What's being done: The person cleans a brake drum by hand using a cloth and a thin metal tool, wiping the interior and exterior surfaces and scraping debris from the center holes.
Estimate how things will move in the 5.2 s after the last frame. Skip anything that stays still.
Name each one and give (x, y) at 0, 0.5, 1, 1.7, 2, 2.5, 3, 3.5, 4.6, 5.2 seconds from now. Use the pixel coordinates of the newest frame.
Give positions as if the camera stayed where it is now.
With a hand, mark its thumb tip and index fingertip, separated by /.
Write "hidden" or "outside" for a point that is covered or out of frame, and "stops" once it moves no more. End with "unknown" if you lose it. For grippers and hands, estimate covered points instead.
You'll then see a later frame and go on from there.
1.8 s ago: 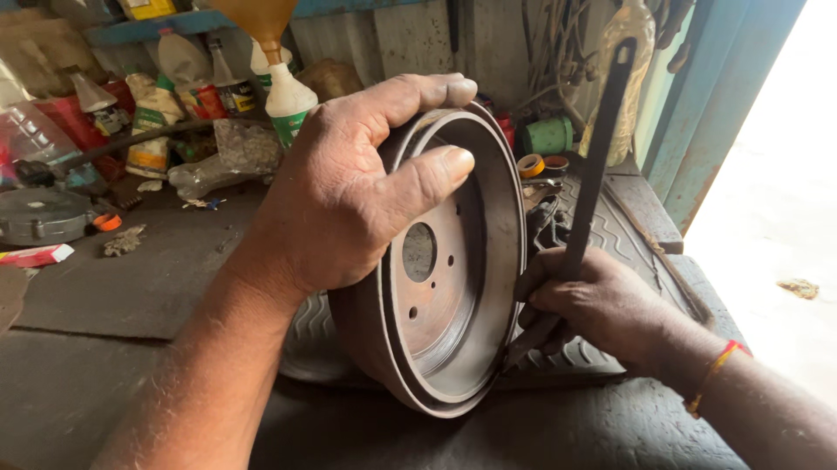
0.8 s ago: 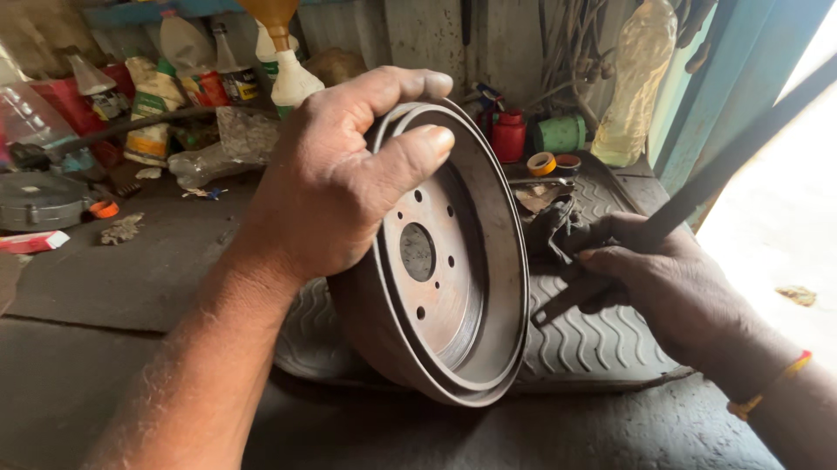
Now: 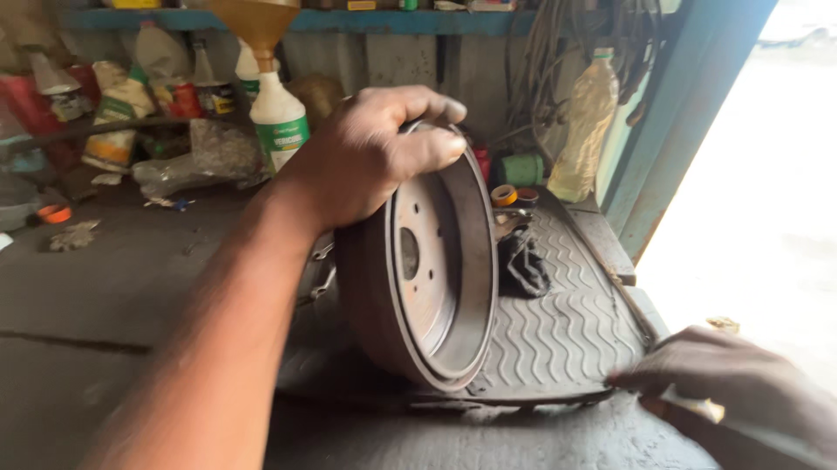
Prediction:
rusty metal brake drum: (418, 258) (429, 263) (427, 262) (423, 273) (417, 274) (406, 273) (415, 259) (422, 267) (425, 273) (424, 265)
long flat metal blade: (700, 409) (659, 251) (640, 223) (569, 253) (560, 298) (664, 334) (630, 417) hidden (568, 458) (585, 456)
left hand: (453, 142)/(461, 114) (486, 138)/(486, 121) (464, 145)/(469, 125) (433, 206)/(446, 155) (421, 210)/(434, 158) (420, 203)/(427, 148) (461, 145)/(469, 131) (477, 152)/(478, 136) (473, 154)/(488, 147) (467, 145)/(485, 136)
right hand: (641, 386)/(622, 366) (572, 276)/(555, 282) (552, 285)/(543, 301) (510, 326)/(506, 338) (497, 355)/(489, 376) (628, 345)/(608, 334) (585, 391)/(565, 356) (516, 434)/(488, 397) (533, 442)/(498, 402) (537, 423)/(492, 385)

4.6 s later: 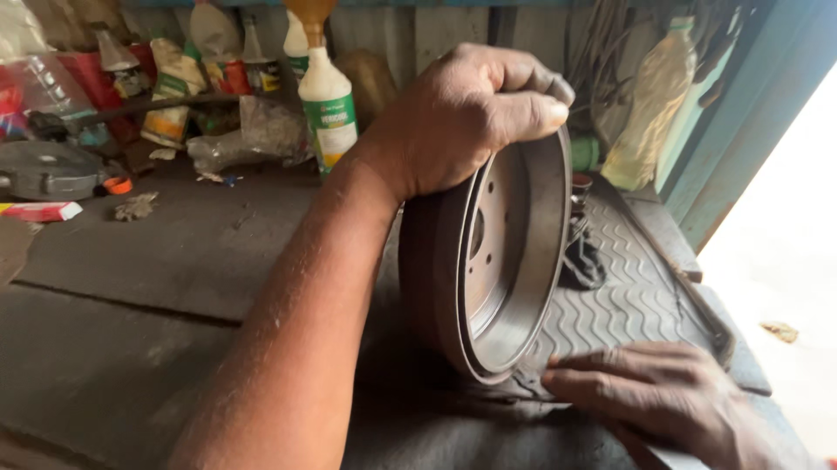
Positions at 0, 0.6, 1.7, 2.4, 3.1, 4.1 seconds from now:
rusty metal brake drum: (487, 242) (488, 232) (486, 223) (492, 232) (491, 220) (480, 227)
long flat metal blade: (634, 441) (645, 443) (684, 348) (775, 262) (771, 231) (747, 248)
left hand: (554, 111)/(564, 108) (550, 101)/(564, 95) (513, 102)/(537, 82) (555, 109)/(562, 99) (531, 100)/(542, 89) (494, 104)/(512, 89)
right hand: (595, 423)/(557, 380) (592, 405)/(544, 363) (621, 321)/(628, 302) (625, 236)/(618, 221) (595, 271)/(590, 269) (588, 268)/(612, 281)

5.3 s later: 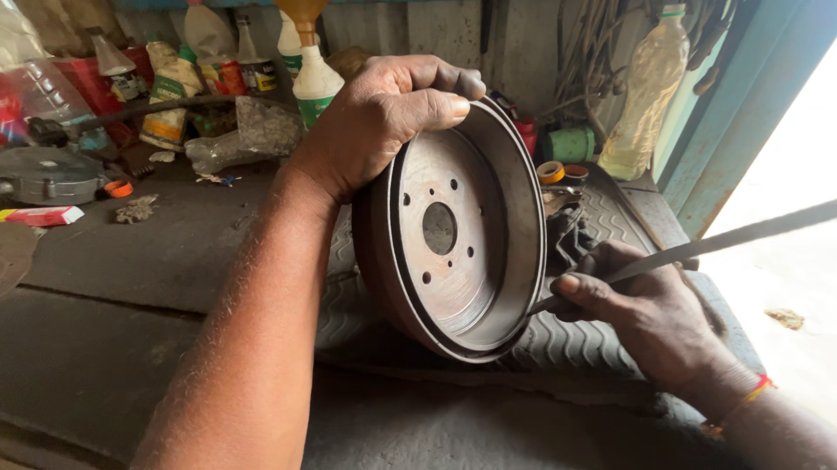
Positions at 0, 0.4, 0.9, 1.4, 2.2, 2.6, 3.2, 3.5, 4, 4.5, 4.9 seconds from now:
long flat metal blade: (687, 251) (657, 240) (663, 259) (623, 276) (698, 279) (694, 234) (701, 236) (703, 222) (699, 199) (643, 190) (645, 220)
left hand: (450, 111)/(478, 98) (463, 120)/(488, 103) (468, 122)/(487, 108) (467, 121)/(489, 105) (483, 123)/(501, 110) (484, 120)/(505, 103) (488, 120)/(505, 109) (498, 124)/(514, 112) (505, 130)/(518, 112) (500, 123)/(517, 109) (499, 120)/(516, 109)
right hand: (569, 281)/(578, 291) (558, 281)/(551, 301) (560, 288)/(551, 293) (568, 294)/(548, 304) (561, 274)/(567, 268) (542, 282)/(564, 296) (597, 248)/(594, 243) (599, 236)/(591, 225) (587, 232)/(585, 225) (555, 280)/(552, 304) (586, 264)/(575, 280)

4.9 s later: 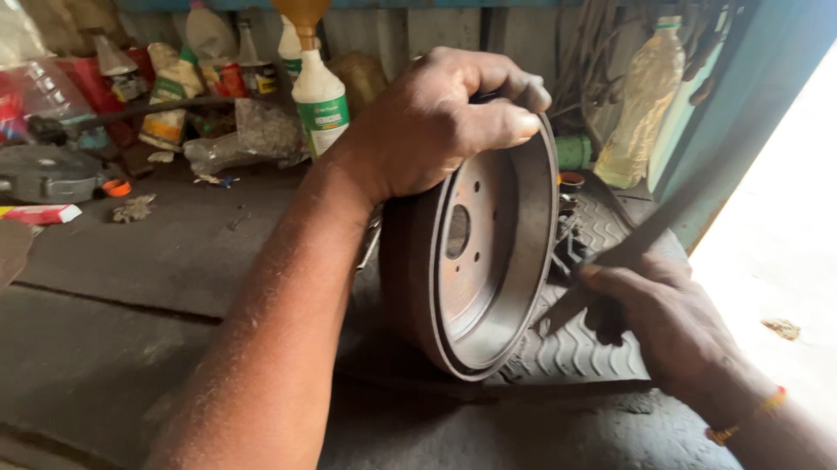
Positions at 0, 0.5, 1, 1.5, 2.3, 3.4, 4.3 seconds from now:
long flat metal blade: (654, 228) (612, 335) (706, 311) (725, 298) (646, 343) (673, 242) (655, 214)
left hand: (521, 126)/(535, 115) (525, 126)/(532, 115) (531, 126)/(532, 114) (531, 116)/(531, 118) (540, 101)/(513, 126) (553, 122)/(528, 124) (551, 120)/(527, 121)
right hand: (595, 271)/(583, 286) (646, 318)/(601, 280) (601, 277)/(602, 264) (621, 260)/(618, 247) (520, 263)/(510, 251) (528, 271)/(526, 276) (537, 269)/(529, 278)

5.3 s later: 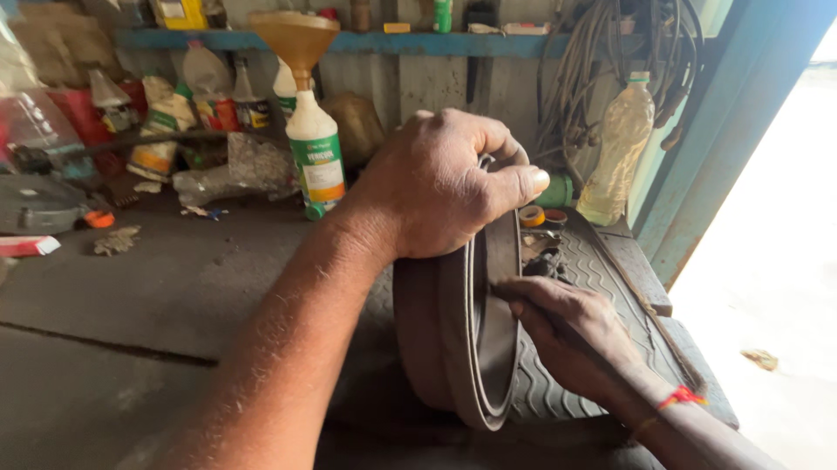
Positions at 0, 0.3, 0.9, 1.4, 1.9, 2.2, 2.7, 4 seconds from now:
rusty metal brake drum: (458, 290) (457, 292) (461, 286) (459, 275) (464, 281) (454, 283) (447, 285) (438, 290)
long flat metal blade: (608, 379) (666, 321) (642, 249) (749, 300) (725, 285) (723, 312) (612, 422) (695, 267)
left hand: (538, 176)/(514, 180) (535, 176)/(515, 180) (536, 162)/(516, 165) (525, 167)/(514, 154) (538, 164)/(524, 163) (529, 163)/(515, 171) (525, 164)/(506, 172) (508, 161)/(494, 162)
right hand: (514, 306)/(499, 289) (513, 326)/(498, 316) (527, 343)/(506, 354) (602, 234)/(580, 224) (593, 246)/(582, 239) (578, 270)/(572, 254) (534, 373)/(529, 353) (654, 252)/(619, 254)

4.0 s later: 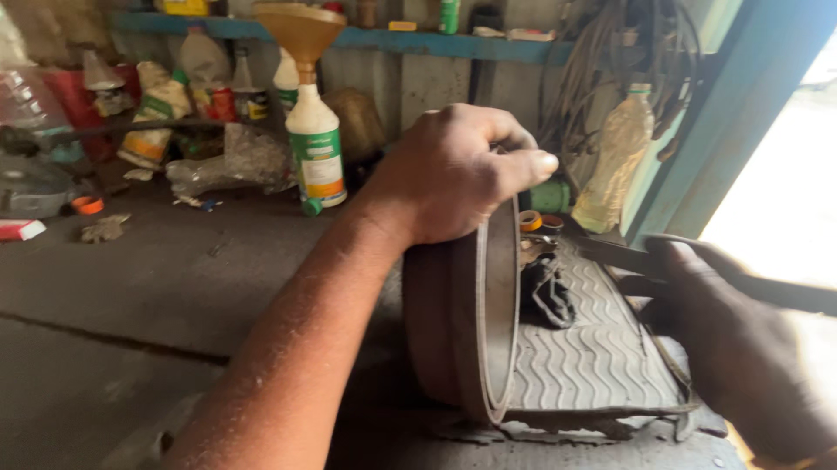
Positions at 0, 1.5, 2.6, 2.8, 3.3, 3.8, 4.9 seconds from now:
rusty metal brake drum: (463, 290) (477, 267) (487, 270) (486, 269) (496, 270) (493, 278) (480, 283)
long flat metal blade: (713, 278) (679, 292) (674, 329) (671, 315) (660, 275) (658, 257) (641, 243)
left hand: (544, 164)/(524, 164) (539, 150)/(519, 135) (551, 170)/(523, 142) (553, 169)/(522, 134) (539, 183)/(532, 137) (544, 177)/(527, 145) (543, 164)/(514, 155)
right hand: (673, 262)/(636, 262) (529, 262)/(521, 270) (522, 301)/(514, 296) (515, 314)/(509, 304) (528, 314)/(518, 310) (535, 314)/(517, 318) (517, 320)/(507, 336)

